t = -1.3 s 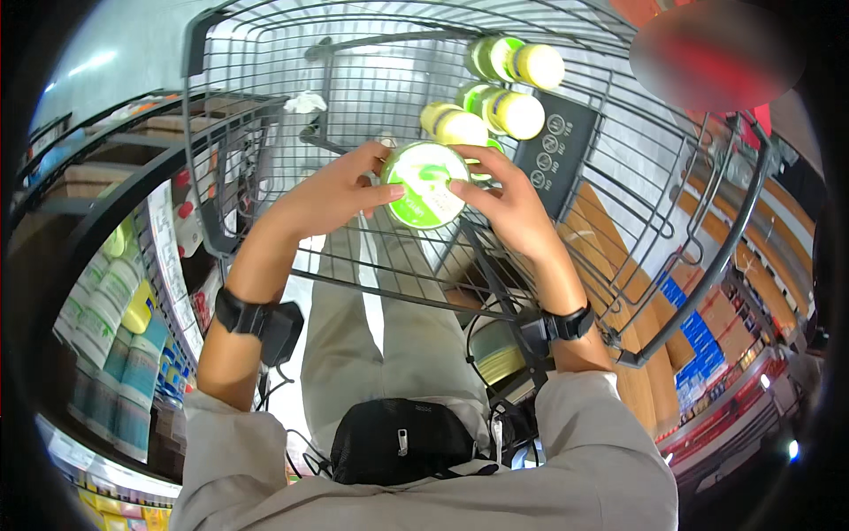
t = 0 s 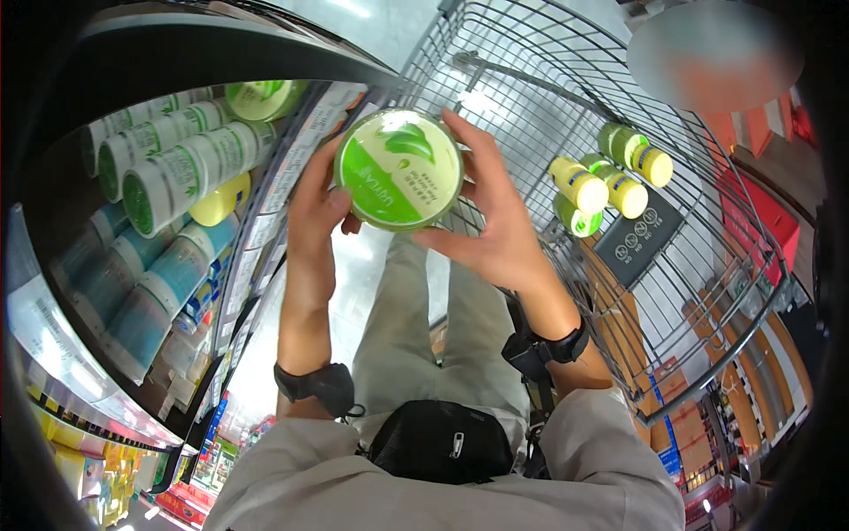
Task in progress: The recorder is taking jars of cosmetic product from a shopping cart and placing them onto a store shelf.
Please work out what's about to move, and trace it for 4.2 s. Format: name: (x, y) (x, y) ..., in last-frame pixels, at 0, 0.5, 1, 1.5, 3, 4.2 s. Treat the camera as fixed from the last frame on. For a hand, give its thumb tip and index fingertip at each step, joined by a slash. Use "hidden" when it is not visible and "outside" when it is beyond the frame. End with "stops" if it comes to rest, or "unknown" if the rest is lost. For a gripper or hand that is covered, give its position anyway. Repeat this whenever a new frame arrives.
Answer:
green aloe gel jar stack: (399, 169) (303, 136) (297, 119) (277, 105) (271, 68) (271, 68)
left hand: (350, 182)/(363, 143) (293, 176)/(272, 140) (336, 193)/(263, 146) (335, 194)/(263, 145) (348, 161)/(276, 122) (337, 134)/(312, 117)
right hand: (422, 233)/(444, 120) (326, 187)/(330, 93) (318, 165)/(342, 91) (296, 145)/(333, 92) (258, 20)/(253, 0) (294, 14)/outside

